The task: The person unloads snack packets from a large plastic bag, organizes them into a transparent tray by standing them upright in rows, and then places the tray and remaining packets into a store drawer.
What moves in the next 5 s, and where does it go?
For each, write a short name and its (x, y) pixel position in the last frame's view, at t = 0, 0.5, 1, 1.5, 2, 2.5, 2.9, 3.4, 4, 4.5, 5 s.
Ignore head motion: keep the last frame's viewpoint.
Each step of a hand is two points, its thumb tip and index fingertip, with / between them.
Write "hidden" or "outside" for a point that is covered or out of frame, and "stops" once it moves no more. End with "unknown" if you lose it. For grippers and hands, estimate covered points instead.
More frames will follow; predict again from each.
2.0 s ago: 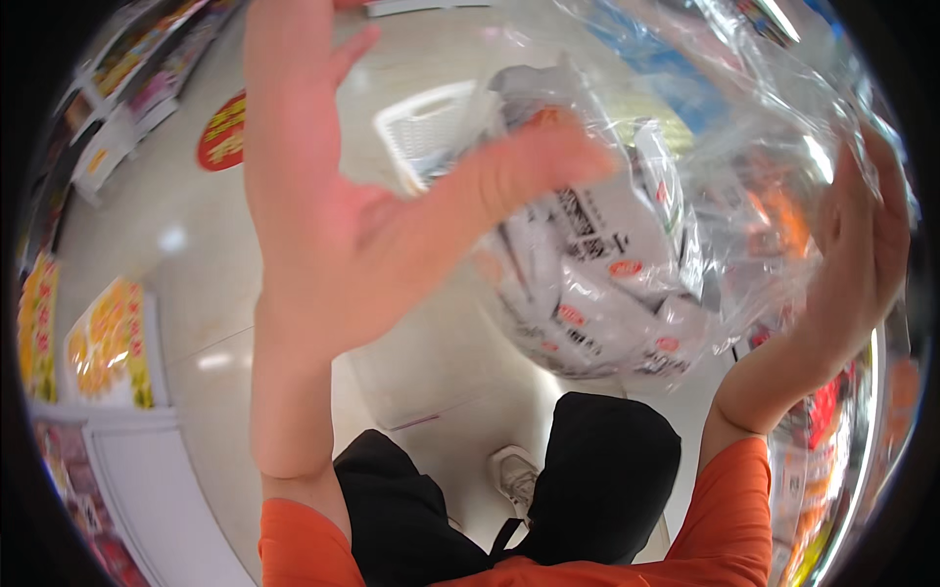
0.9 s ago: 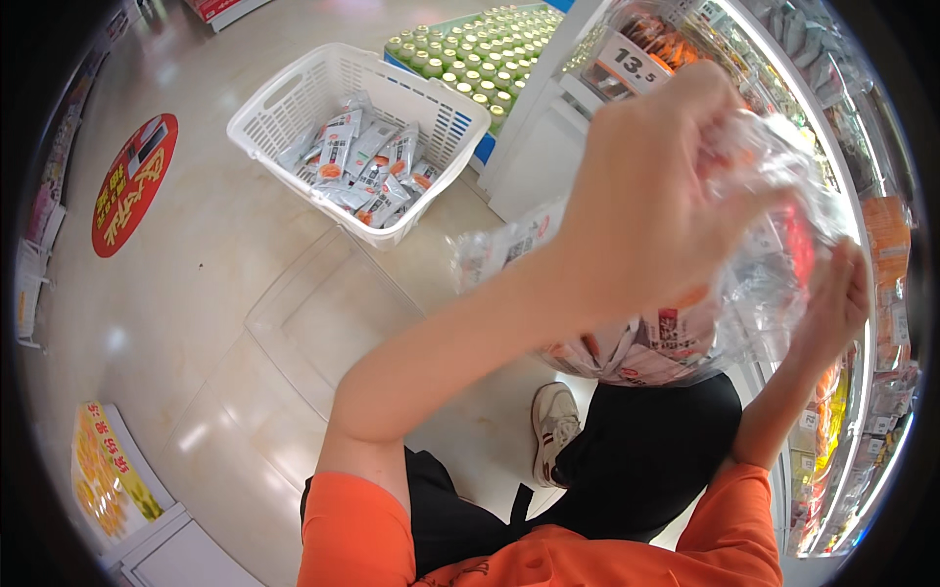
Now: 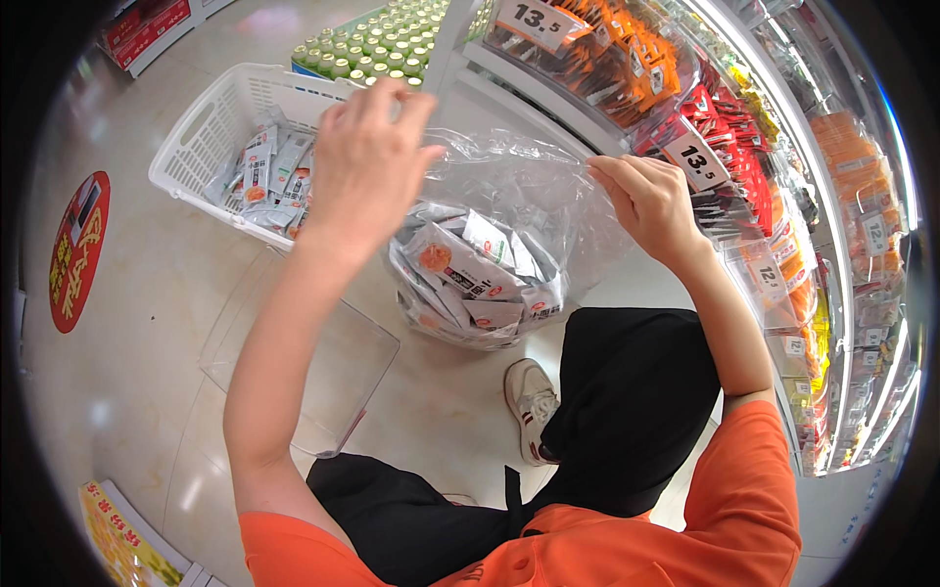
large clear plastic bag of snack packets: (485, 257) (485, 273) (467, 264) (451, 259) (434, 266) (477, 243) (488, 270) (489, 265) (472, 257) stops
torn strip of clear plastic: hidden hidden hidden (589, 321) hidden hidden hidden (621, 340) hidden hidden hidden
left hand: (442, 137)/(423, 111) (541, 184)/(534, 186) (462, 137)/(456, 149) (423, 117)/(414, 126) (435, 163)/(422, 159) (371, 104)/(363, 108) (460, 236)/(468, 214) (449, 237)/(452, 232) outside (196, 437)/(192, 427) (289, 418)/(246, 394)
right hand: (594, 180)/(595, 169) (570, 187)/(568, 177) (569, 225)/(572, 221) (621, 349)/(622, 337) (502, 302)/(506, 274) (577, 240)/(575, 231) (532, 231)/(535, 228) (645, 367)/(656, 362) (462, 242)/(459, 225) (451, 242)/(440, 211) (464, 185)/(456, 166)

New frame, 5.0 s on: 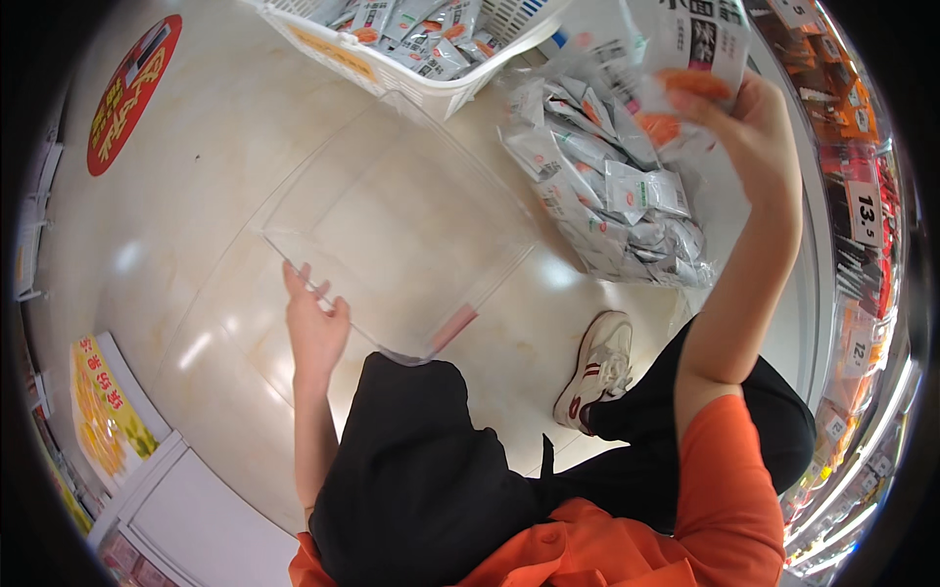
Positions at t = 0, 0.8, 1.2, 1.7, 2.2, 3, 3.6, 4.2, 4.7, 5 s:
white snack packet: (634, 88) (425, 240) (450, 243) (430, 233) (430, 233) (443, 256) (448, 178) (443, 181) (451, 184) (452, 180)
white snack packet: (698, 47) (294, 269) (298, 253) (309, 247) (370, 266) (395, 261) (423, 215) (428, 205) (427, 193) (431, 190)
left hand: (335, 301)/(289, 260) (324, 222)/(340, 213) (317, 218)/(356, 202) (333, 218)/(364, 214) (373, 267)/(381, 246) (401, 267)/(411, 258) (425, 188)/(431, 181) (443, 201)/(437, 230) (453, 178)/(427, 192) (476, 185)/(445, 185)
right hand: (678, 102)/(670, 77) (452, 237)/(455, 195) (395, 227)/(400, 186) (357, 234)/(364, 252) (382, 289)/(390, 269) (458, 280)/(466, 263) (464, 211)/(467, 196) (466, 213)/(468, 199) (522, 180)/(525, 157) (592, 124)/(609, 109)

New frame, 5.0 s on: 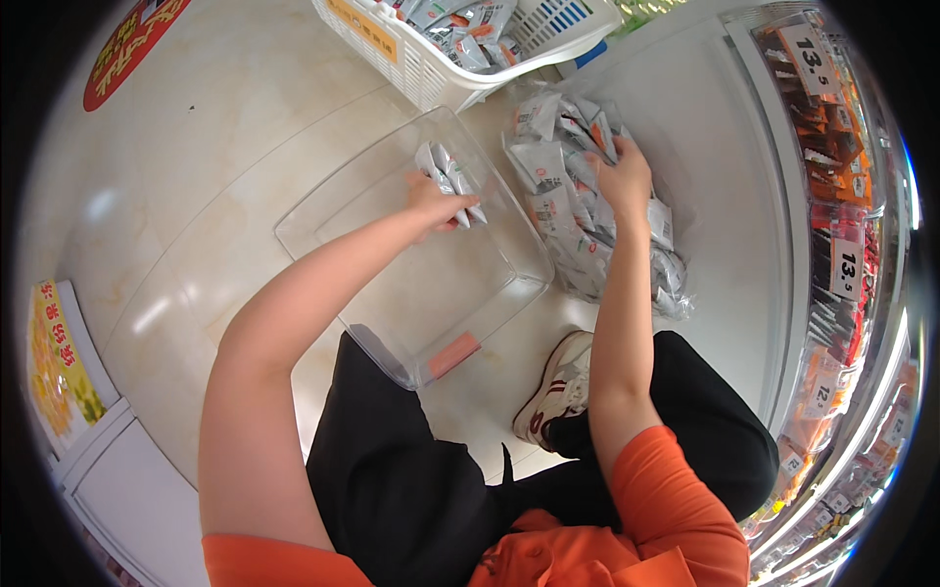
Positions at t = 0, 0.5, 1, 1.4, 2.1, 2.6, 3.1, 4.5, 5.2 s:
white snack packet: (442, 186) (443, 206) (446, 191) stops
white snack packet: (599, 144) (606, 141) (427, 245) (442, 213) (424, 185) (428, 189) (430, 192) hidden hidden
white snack packet: hidden hidden hidden hidden hidden (603, 179) (611, 152) (435, 197) (416, 182)
white snack packet: hidden hidden hidden hidden hidden hidden hidden (503, 215) (447, 212)
left hand: (474, 191)/(443, 187) (433, 151)/(446, 184) (410, 147)/(423, 173) (410, 161)/(406, 180) (459, 224)/(446, 204) (455, 225)/(416, 184) (442, 208)/(426, 200) (447, 158)/(459, 182) (431, 151)/(454, 172)
right hand: (600, 150)/(618, 139) (603, 193)/(613, 203) (451, 272)/(457, 269) (446, 242)/(447, 256) (443, 236)/(466, 217) (621, 193)/(626, 163) (614, 179)/(631, 183) (476, 234)/(482, 217) (436, 249)/(452, 224)

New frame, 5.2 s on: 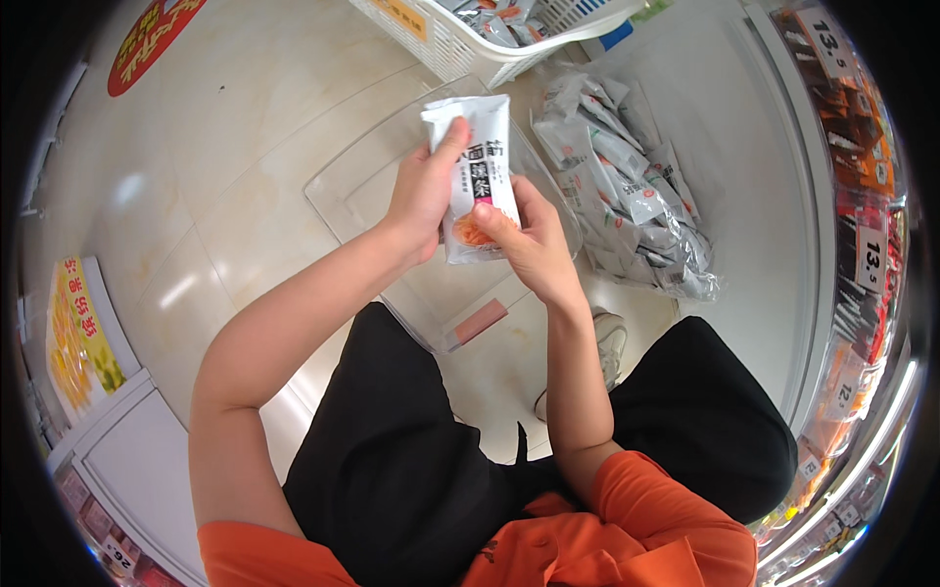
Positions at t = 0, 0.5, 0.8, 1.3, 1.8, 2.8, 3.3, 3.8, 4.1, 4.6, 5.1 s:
white snack packet: (445, 147) (445, 167) stops
white snack packet: (476, 179) (428, 191) (438, 193) (434, 184) (435, 190) (435, 187) stops
white snack packet: hidden hidden hidden hidden hidden (431, 221) (422, 192) stops
white snack packet: hidden hidden hidden hidden hidden (415, 227) (429, 220) (405, 205) (422, 210) stops
left hand: (461, 118)/(483, 141) (398, 159)/(419, 174) (420, 156)/(442, 169) (441, 144)/(430, 153) (434, 141)/(440, 158) (416, 127)/(416, 153) (435, 186)/(437, 194) (400, 168)/(413, 184) (410, 156)/(429, 185) (411, 157)/(401, 177) (410, 156)/(435, 176)
right hand: (464, 211)/(480, 191) (444, 223)/(452, 202) (466, 227)/(499, 194) (533, 182)/(546, 157) (629, 138)/(633, 121) (445, 256)/(465, 247) (434, 248)/(455, 227) (439, 260)/(445, 246) (439, 247)/(443, 246) (447, 238)/(455, 236) (615, 128)/(620, 131)

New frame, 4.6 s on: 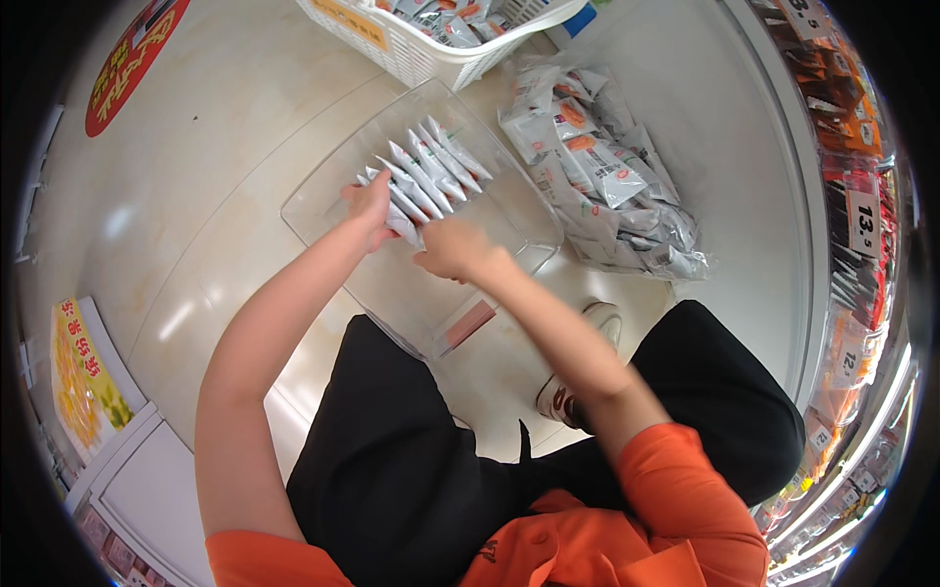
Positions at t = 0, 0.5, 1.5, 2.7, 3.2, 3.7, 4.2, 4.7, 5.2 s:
white snack packet: hidden hidden (571, 137) (375, 237) (378, 224) (380, 226) (374, 214) stops
white snack packet: hidden hidden hidden (369, 250) (361, 245) (371, 264) (369, 237) (355, 222) (361, 225)
left hand: (386, 167)/(379, 187) (383, 167)/(411, 184) (378, 186)/(390, 208) (398, 166)/(397, 184) (383, 189)/(372, 195) (347, 243)/(357, 221) (346, 209)/(349, 210) (363, 249)/(354, 237) (379, 295)/(373, 248)
right hand: (429, 244)/(437, 241) (588, 115)/(594, 118) (573, 144)/(585, 154) (424, 269)/(424, 259) (405, 279)/(403, 272) (421, 276)/(424, 265) (406, 266)/(415, 262) (404, 253)/(412, 255) (572, 101)/(581, 113)

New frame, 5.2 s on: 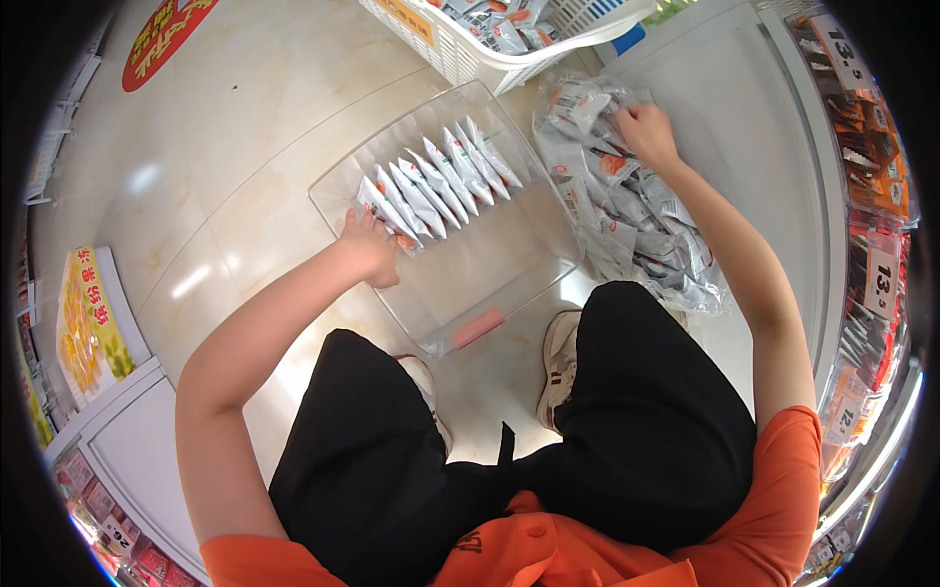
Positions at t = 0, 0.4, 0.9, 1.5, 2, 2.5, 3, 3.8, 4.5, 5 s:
white snack packet: hidden (607, 160) (471, 296) (392, 257) (377, 234) stops
white snack packet: hidden hidden hidden hidden hidden hidden hidden hidden (589, 148) (549, 194)
left hand: (395, 283)/(395, 236) (395, 285)/(399, 238) (391, 267)/(397, 225) (380, 245)/(363, 239) (358, 203)/(363, 206) (352, 206)/(360, 203) (358, 123)/(350, 117) (615, 458)/(637, 412) (170, 402)/(518, 151) (556, 192)/(537, 142)
right hand: (610, 117)/(617, 131) (598, 160)/(608, 161) (524, 292)/(516, 291) (435, 306)/(410, 283) (431, 294)/(394, 255) (436, 267)/(403, 242) (635, 187)/(643, 165) (638, 186)/(643, 169) (597, 167)/(601, 157) (635, 217)/(628, 205)

